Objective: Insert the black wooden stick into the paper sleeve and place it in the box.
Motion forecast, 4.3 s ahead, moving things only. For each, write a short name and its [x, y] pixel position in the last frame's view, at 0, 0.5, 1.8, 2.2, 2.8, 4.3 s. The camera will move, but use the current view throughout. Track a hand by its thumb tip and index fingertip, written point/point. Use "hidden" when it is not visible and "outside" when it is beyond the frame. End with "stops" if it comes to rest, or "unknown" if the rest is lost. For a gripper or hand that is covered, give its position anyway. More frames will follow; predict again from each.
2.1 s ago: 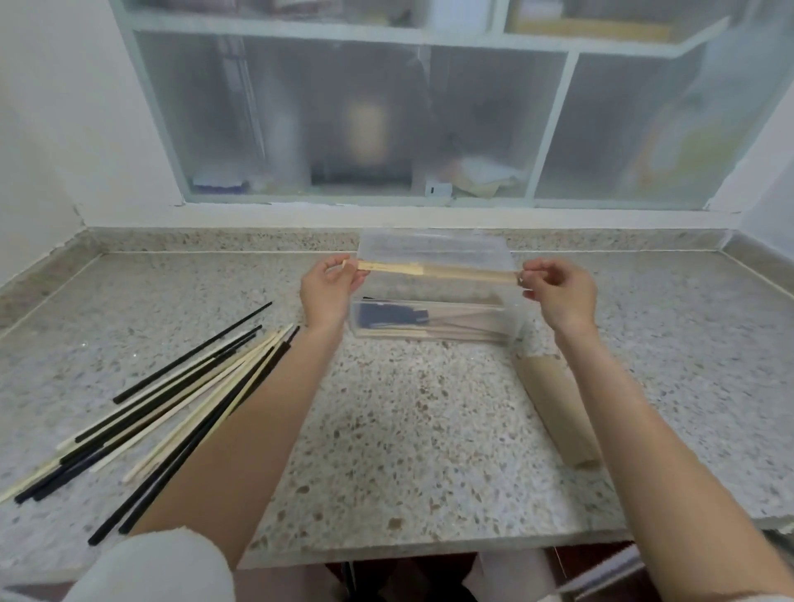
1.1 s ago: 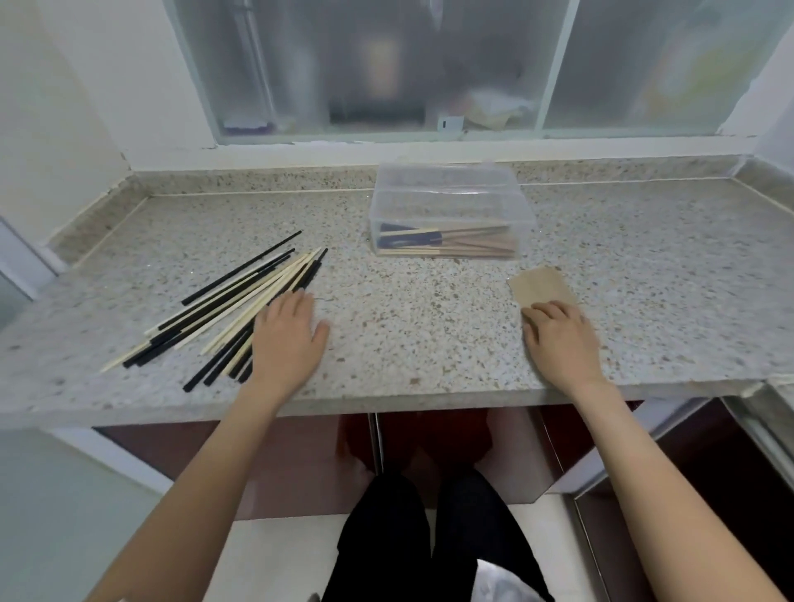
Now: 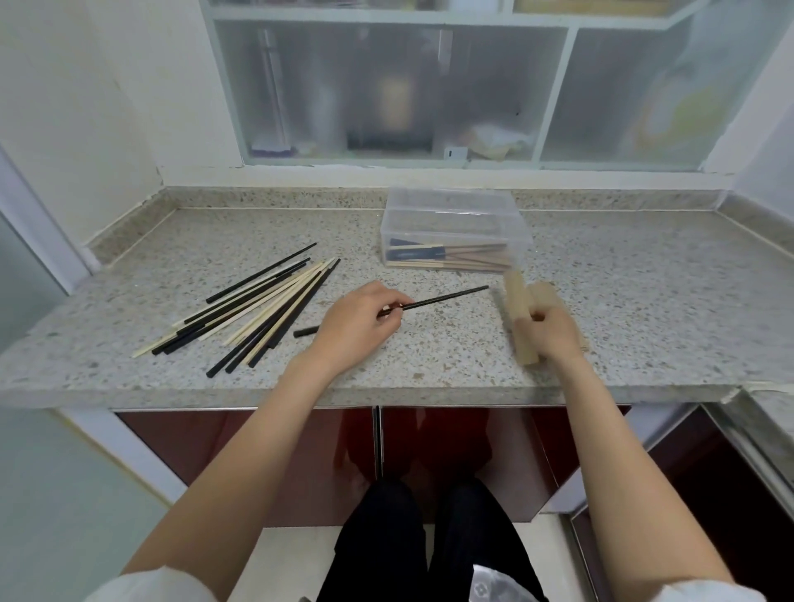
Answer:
black chopstick: [395, 309] [405, 332] [413, 341] [420, 341] [442, 347] [427, 337]
brown paper sleeve: [520, 317] [558, 337] [549, 328] [520, 334] [517, 331] [485, 340]
left hand: [400, 306]/[413, 296] [406, 336]/[419, 323] [423, 342]/[431, 327] [433, 346]/[437, 333] [399, 337]/[407, 333] [313, 329]/[301, 327]
right hand: [519, 321]/[517, 326] [528, 324]/[533, 320] [508, 321]/[497, 317] [465, 347]/[461, 358] [505, 327]/[501, 328] [475, 332]/[467, 336]

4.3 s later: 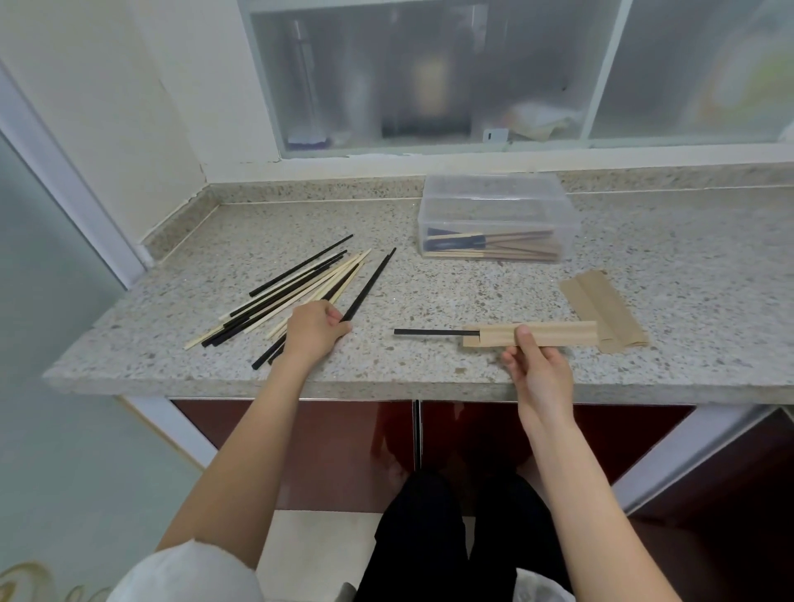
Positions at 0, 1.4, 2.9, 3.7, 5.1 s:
black chopstick: [471, 333] [523, 340] hidden hidden hidden
brown paper sleeve: [531, 335] [603, 352] [521, 228] stops
black chopstick: [344, 317] [512, 335] hidden hidden hidden
black chopstick: [368, 285] [368, 285] [368, 285] [397, 295] [407, 313]
brown paper sleeve: hidden hidden hidden [587, 308] [537, 317]
pile of black and light chopsticks: [292, 298] [292, 298] [302, 298] [350, 310] [369, 310]
left hand: [352, 323]/[339, 320] [451, 312]/[422, 276] [350, 263]/[331, 243] [393, 311]/[358, 285] [386, 319]/[395, 321]
right hand: [520, 327]/[512, 331] [600, 343]/[587, 339] [487, 249]/[483, 257] [547, 322]/[547, 316] [524, 312]/[529, 303]

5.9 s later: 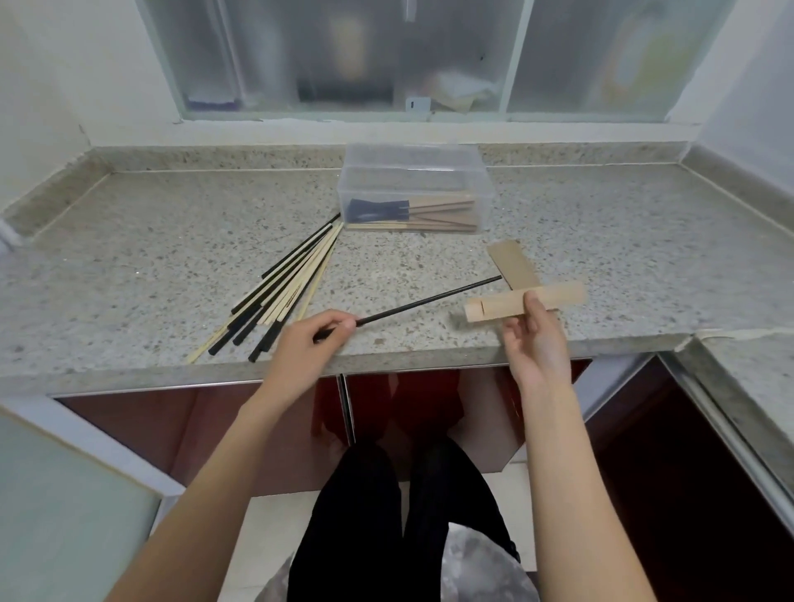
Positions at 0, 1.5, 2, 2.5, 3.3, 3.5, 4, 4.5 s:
black chopstick: [409, 305] [416, 309] [431, 301] [424, 306] [415, 314] [414, 308] [459, 309] [424, 312]
brown paper sleeve: [526, 302] [491, 288] [489, 293] [482, 299] [468, 302] [469, 298] [520, 298] [482, 294]
black chopstick: hidden hidden hidden hidden [284, 274] [289, 244] [367, 317] [405, 310]
left hand: [355, 320]/[365, 321] [375, 315]/[373, 297] [352, 304]/[355, 300] [328, 308]/[328, 300] [254, 315]/[247, 313] [252, 314]/[255, 306] [296, 325]/[309, 319] [354, 303]/[345, 279]
right hand: [523, 292]/[524, 284] [478, 283]/[476, 283] [479, 287]/[471, 286] [471, 291]/[463, 291] [457, 294]/[447, 298] [458, 291]/[448, 293] [510, 292]/[502, 285] [462, 291]/[458, 291]

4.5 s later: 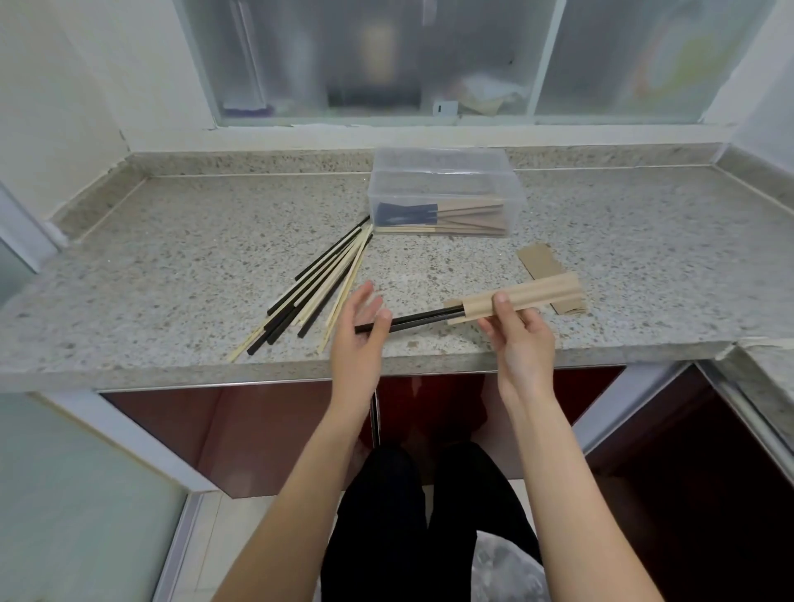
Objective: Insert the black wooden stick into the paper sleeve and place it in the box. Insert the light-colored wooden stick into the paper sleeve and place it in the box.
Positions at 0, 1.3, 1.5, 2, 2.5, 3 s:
black chopstick: [457, 315] [434, 181] [432, 191] hidden hidden hidden
brown paper sleeve: [516, 298] [472, 184] [471, 189] [466, 222] stops
black chopstick: [440, 313] [434, 176] [432, 188] hidden hidden hidden
brown paper sleeve: hidden hidden hidden [549, 270] [531, 279] [502, 270]
left hand: [390, 306]/[381, 281] [381, 175]/[374, 163] [385, 186]/[378, 179] [365, 281]/[359, 268] [355, 304]/[349, 284] [347, 300]/[344, 293]
right hand: [498, 294]/[494, 295] [508, 172]/[511, 164] [506, 174]/[510, 170] [536, 283]/[555, 285] [530, 282]/[539, 267] [500, 264]/[503, 245]

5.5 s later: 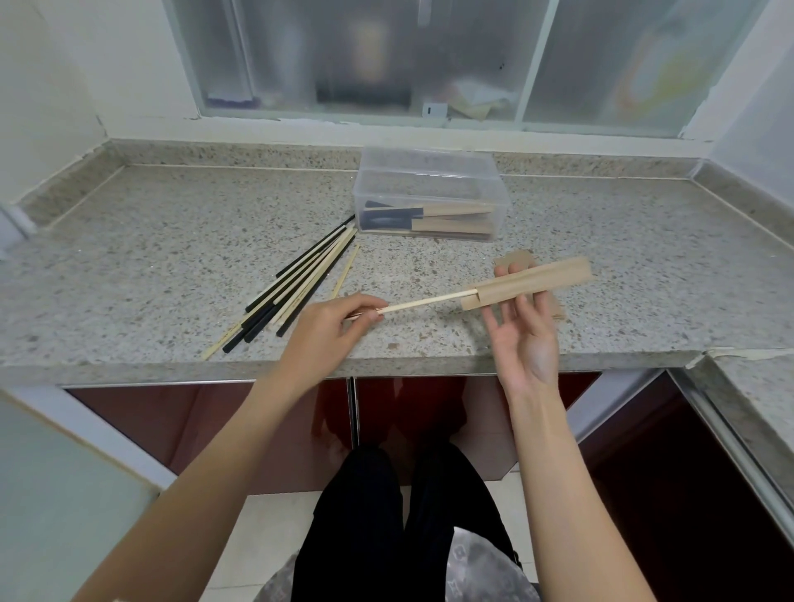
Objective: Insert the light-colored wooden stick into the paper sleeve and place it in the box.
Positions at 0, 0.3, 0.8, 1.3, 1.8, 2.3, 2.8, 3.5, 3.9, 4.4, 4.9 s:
light wooden chopstick: [416, 304] [436, 303] [428, 305] [438, 307] [441, 303] [456, 298] [478, 305] [476, 305] [492, 305] [471, 298] [440, 282]
brown paper sleeve: [527, 283] [520, 294] [480, 302] [492, 310] [495, 310] [518, 310] [535, 308] [530, 316] [547, 325] [529, 317] [496, 300]
light wooden chopstick: [341, 283] [341, 283] [341, 283] [341, 283] [319, 282] [404, 308] [411, 310] [438, 308] [436, 295] [460, 299] [437, 285]
left hand: [377, 315]/[388, 303] [399, 310]/[405, 299] [393, 311]/[399, 302] [327, 305]/[317, 296] [308, 298]/[306, 302] [355, 316]/[362, 308] [353, 312]/[364, 303] [387, 301]/[389, 278] [370, 299]/[355, 259] [391, 315]/[382, 265] [370, 279]/[364, 253]
right hand: [506, 297]/[517, 267] [490, 294]/[483, 280] [448, 302]/[435, 294] [470, 306]/[457, 299] [472, 306]/[465, 295] [495, 305]/[484, 293] [517, 304]/[506, 295] [499, 309]/[489, 303] [516, 313]/[508, 306] [494, 306]/[485, 300] [453, 292]/[447, 289]

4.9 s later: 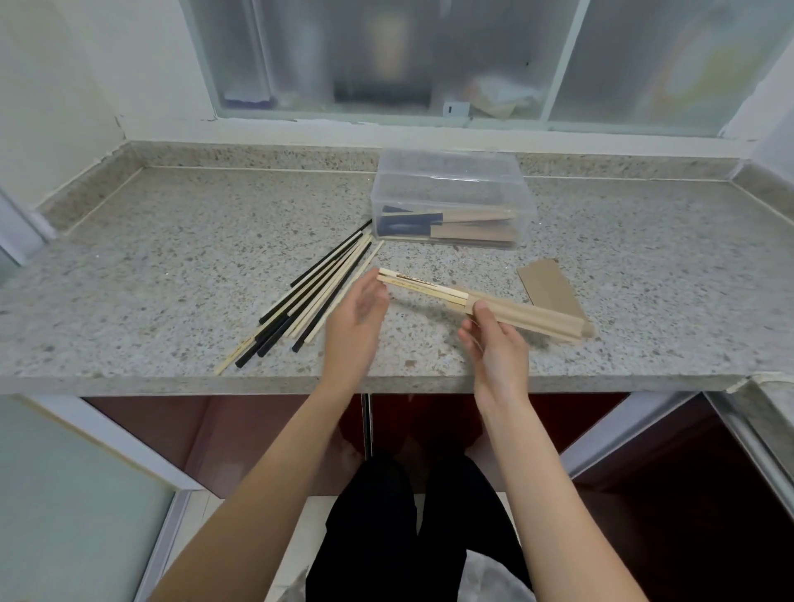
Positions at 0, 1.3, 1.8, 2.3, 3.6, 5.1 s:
light wooden chopstick: [462, 294] [438, 225] stops
brown paper sleeve: [521, 315] [478, 229] stops
light wooden chopstick: [459, 299] [438, 228] stops
light wooden chopstick: [346, 289] [346, 289] [351, 290] [365, 308] [434, 324] [454, 320]
brown paper sleeve: hidden [543, 291] [509, 316] [508, 299] [567, 304] [531, 315]
left hand: [387, 292]/[382, 263] [369, 267]/[368, 257] [359, 300]/[350, 284] [357, 314]/[363, 299] [402, 330]/[408, 321] [405, 326]/[409, 318]
right hand: [475, 306]/[469, 303] [534, 288]/[532, 291] [507, 314]/[520, 307] [516, 299]/[512, 293] [565, 305]/[553, 301] [482, 318]/[496, 301]

